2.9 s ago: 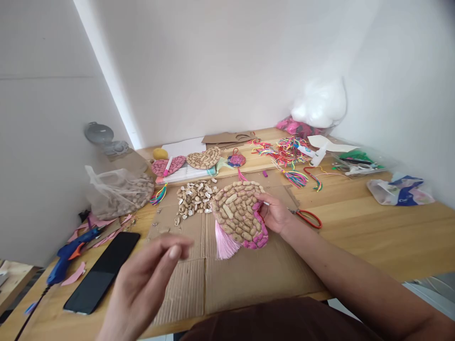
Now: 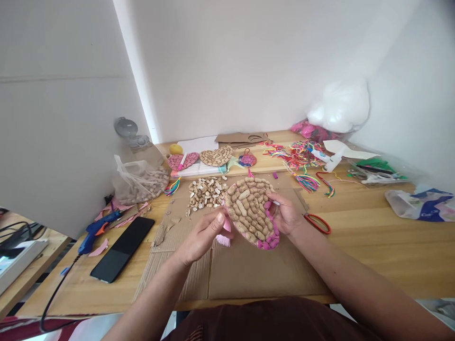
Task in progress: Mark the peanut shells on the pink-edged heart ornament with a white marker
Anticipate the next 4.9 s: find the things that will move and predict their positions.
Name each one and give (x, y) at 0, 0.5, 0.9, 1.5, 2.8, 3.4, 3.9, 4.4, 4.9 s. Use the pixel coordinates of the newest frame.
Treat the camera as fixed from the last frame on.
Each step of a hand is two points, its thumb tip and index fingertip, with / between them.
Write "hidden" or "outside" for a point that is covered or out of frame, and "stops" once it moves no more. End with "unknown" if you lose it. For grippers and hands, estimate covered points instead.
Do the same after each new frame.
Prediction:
pink-edged peanut shell heart ornament with tassel: (251, 212) (241, 211) (238, 210) (223, 203) (232, 228) (231, 231) (229, 233) stops
white marker: hidden hidden hidden (284, 187) (280, 221) (279, 218) (279, 215) (278, 214) (280, 219)
left hand: (224, 214)/(240, 220) (238, 206)/(234, 197) (234, 205)/(235, 201) (219, 198)/(221, 193) (232, 215)/(226, 210) unknown
right hand: (265, 193)/(264, 195) (257, 197)/(256, 193) (259, 196)/(256, 190) (275, 180)/(271, 182) (269, 219)/(269, 226) (271, 217)/(271, 224) (270, 211)/(273, 223) (269, 212)/(275, 223) (269, 218)/(274, 226)

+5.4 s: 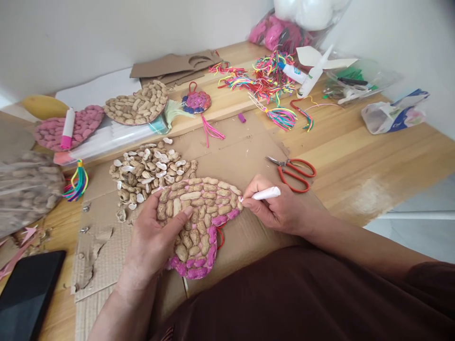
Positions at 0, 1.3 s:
white marker: (261, 195) (244, 182)
right hand: (244, 200)/(249, 204) (232, 193)/(240, 195)

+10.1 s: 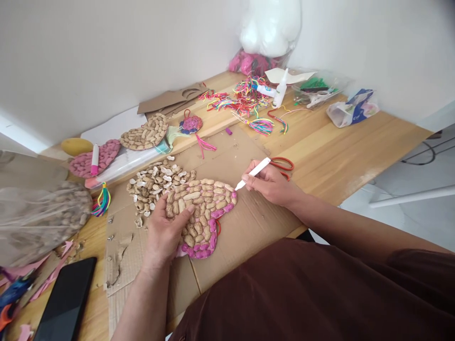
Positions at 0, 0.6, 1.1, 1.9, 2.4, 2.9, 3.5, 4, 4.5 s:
pink-edged peanut shell heart ornament with tassel: hidden (200, 211) (198, 211) (196, 209) (196, 209) (198, 211) (191, 210) stops
white marker: (253, 173) (258, 172) (259, 174) (256, 195) (260, 178) (252, 177) (256, 165) stops
right hand: (241, 177)/(249, 181) (245, 174)/(254, 179) (244, 178)/(256, 182) (242, 197)/(243, 198) (245, 181)/(249, 185) (240, 183)/(250, 186) (243, 165)/(248, 176) (240, 166)/(247, 176) (244, 166)/(249, 179)

